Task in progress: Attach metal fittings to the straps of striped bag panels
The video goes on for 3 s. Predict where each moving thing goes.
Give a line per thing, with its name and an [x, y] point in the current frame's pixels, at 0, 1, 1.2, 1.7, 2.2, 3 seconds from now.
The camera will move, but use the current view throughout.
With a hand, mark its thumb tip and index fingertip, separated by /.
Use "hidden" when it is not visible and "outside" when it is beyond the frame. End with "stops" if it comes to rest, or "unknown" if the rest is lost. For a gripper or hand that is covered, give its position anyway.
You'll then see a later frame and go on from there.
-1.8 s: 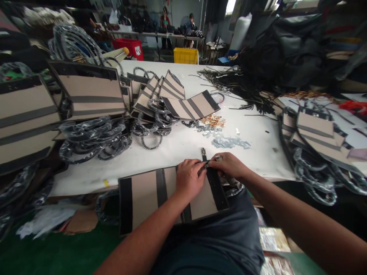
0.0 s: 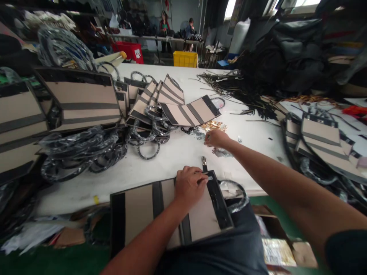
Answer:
metal hand tool: hidden [226, 192] [226, 192] [225, 193] [245, 188] [216, 160]
square silver backing plate: [206, 141] [214, 199] stops
right hand: [207, 144]/[206, 142] [214, 198]/[215, 197] [215, 197]/[215, 196] [215, 196]/[216, 198] [231, 173]/[235, 182] [209, 168]/[209, 162]

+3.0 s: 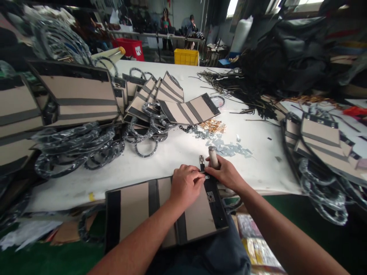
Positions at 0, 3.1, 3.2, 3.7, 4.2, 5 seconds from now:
striped bag panel with handles: [165, 214] [171, 220] [171, 219] [173, 217] [170, 217] [171, 210]
metal hand tool: [213, 158] [204, 173] [206, 171] [215, 172] [219, 173] [233, 175]
left hand: [203, 178]/[204, 179] [198, 177]/[192, 180] [198, 177]/[192, 180] [197, 178]/[195, 181] [207, 202]/[205, 181] [213, 234]/[218, 201]
right hand: [206, 166]/[206, 160] [192, 168]/[202, 180] [194, 166]/[203, 178] [207, 161]/[215, 175] [208, 163]/[215, 175] [227, 161]/[234, 173]

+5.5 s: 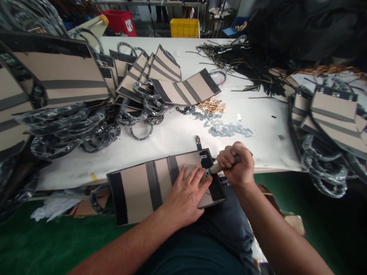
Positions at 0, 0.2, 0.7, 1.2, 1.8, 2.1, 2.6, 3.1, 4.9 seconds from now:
striped bag panel with handles: [166, 186] [165, 186] [164, 189] [163, 189] [163, 190] [155, 200] [32, 227] hidden hidden
metal hand tool: [225, 163] [224, 162] [208, 171] [201, 174] [224, 171] [258, 189] [221, 217] [232, 266] hidden
left hand: [206, 207]/[212, 178] [206, 207]/[212, 178] [205, 204]/[211, 179] [204, 205]/[210, 179] [203, 209]/[210, 182] [201, 207]/[207, 185] unknown
right hand: [233, 145]/[237, 157] [234, 144]/[237, 157] [195, 164]/[204, 175] [186, 172]/[197, 181] [210, 160]/[217, 173] [260, 169]/[262, 187] [169, 249]/[189, 157] unknown

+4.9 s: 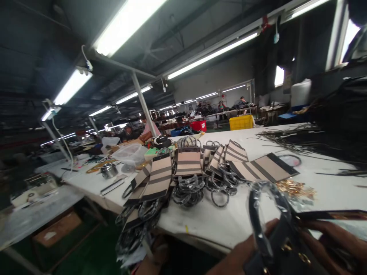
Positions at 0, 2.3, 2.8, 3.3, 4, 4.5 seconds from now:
striped bag panel with handles: [290, 252] hidden hidden outside outside [298, 273]

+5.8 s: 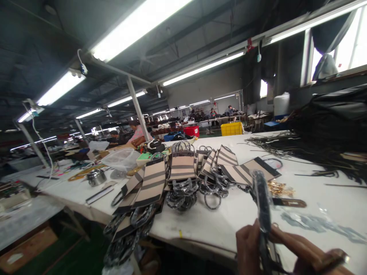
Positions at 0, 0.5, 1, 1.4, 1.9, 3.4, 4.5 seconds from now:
metal hand tool: hidden hidden [298, 213] [278, 209] [266, 207] [245, 214] hidden
square silver backing plate: hidden hidden hidden [275, 272] [273, 256] [269, 258] hidden

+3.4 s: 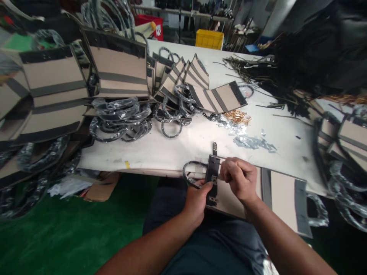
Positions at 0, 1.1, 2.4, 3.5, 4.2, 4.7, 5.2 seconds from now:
striped bag panel with handles: [255, 191] [260, 192] [248, 193] [248, 195] [249, 195] [248, 197] [247, 198]
metal hand tool: [228, 174] hidden [278, 128] [300, 162] stops
small silver slotted plate: hidden hidden hidden [251, 137] [254, 148] [215, 162] [214, 162]
left hand: [214, 182]/[213, 183] [210, 173]/[215, 158] [208, 171]/[214, 159] [209, 168]/[212, 161] stops
right hand: [230, 162]/[231, 181] [225, 163]/[223, 167] [246, 138]/[244, 137] [251, 139]/[250, 136] [258, 151]/[254, 150] [220, 165]/[216, 164] [220, 164]/[216, 164]

